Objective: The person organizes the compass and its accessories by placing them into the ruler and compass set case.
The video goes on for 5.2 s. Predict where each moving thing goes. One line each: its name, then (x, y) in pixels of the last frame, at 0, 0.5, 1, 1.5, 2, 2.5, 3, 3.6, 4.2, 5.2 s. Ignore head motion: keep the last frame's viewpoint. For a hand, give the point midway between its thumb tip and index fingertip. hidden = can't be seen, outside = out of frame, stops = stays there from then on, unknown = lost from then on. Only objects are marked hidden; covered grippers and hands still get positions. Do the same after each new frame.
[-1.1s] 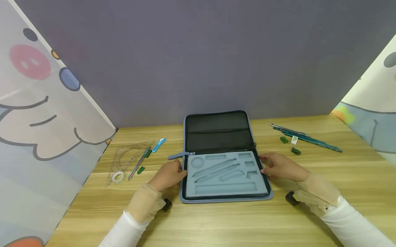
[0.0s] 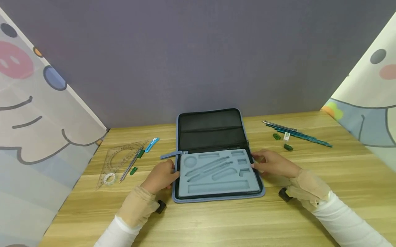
green pencil sharpener: (277, 137) (277, 137) hidden hidden hidden (273, 136) (270, 135) (257, 143) (248, 152) (242, 160)
right hand: (254, 162) (269, 149) (277, 133) (281, 137) (280, 137) (279, 136) (274, 136) (260, 145) (250, 154) (243, 162)

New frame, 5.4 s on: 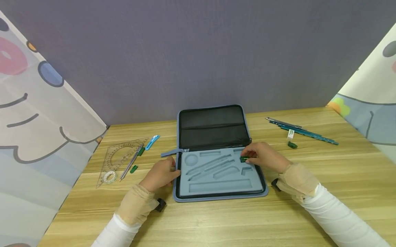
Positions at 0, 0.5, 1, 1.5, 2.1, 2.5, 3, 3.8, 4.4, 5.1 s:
right hand: (246, 161) (245, 162) (245, 162) (245, 162) (246, 162) (246, 162) (248, 159) (282, 140) (293, 134) (291, 138)

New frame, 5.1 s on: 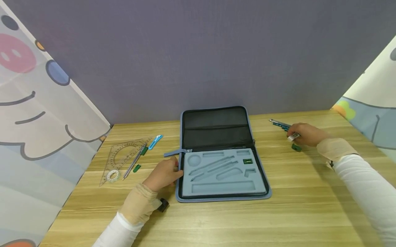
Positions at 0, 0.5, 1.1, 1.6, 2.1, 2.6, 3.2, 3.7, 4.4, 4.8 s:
white eraser: (293, 137) (289, 138) (277, 140) (260, 144) (248, 147) (244, 149) (242, 152) stops
right hand: (295, 140) (291, 140) (278, 143) (261, 146) (248, 150) (244, 152) stops

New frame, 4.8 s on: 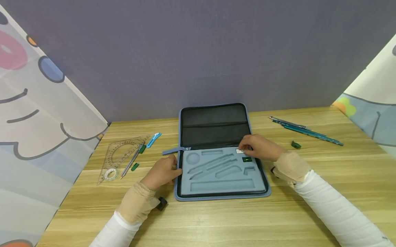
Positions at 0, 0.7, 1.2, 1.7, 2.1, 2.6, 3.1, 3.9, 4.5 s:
green angled compass pen adapter: (296, 145) (296, 145) (296, 145) (296, 145) (295, 145) (294, 145) (294, 146) (276, 155) (277, 158)
right hand: (243, 153) (269, 146) (288, 145) (301, 143) (300, 143) (295, 147) (295, 148) (279, 155) (279, 154)

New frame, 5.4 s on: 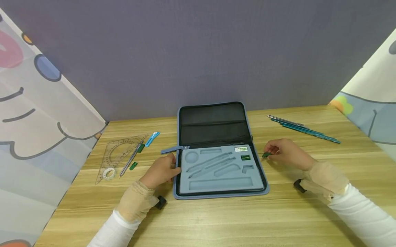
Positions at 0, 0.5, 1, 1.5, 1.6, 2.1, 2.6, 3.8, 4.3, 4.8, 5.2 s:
green angled compass pen adapter: (266, 156) (251, 163) (247, 167) stops
right hand: (270, 158) (255, 166) (250, 170) (250, 172) (249, 172) (250, 171) stops

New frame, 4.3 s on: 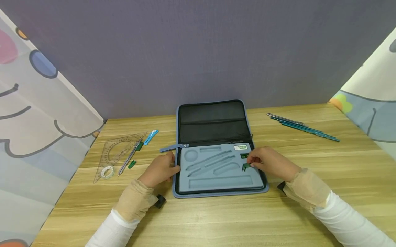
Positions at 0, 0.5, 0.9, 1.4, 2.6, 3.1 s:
right hand: (251, 167) (252, 168) (252, 168) (268, 151) (298, 121) (300, 122)

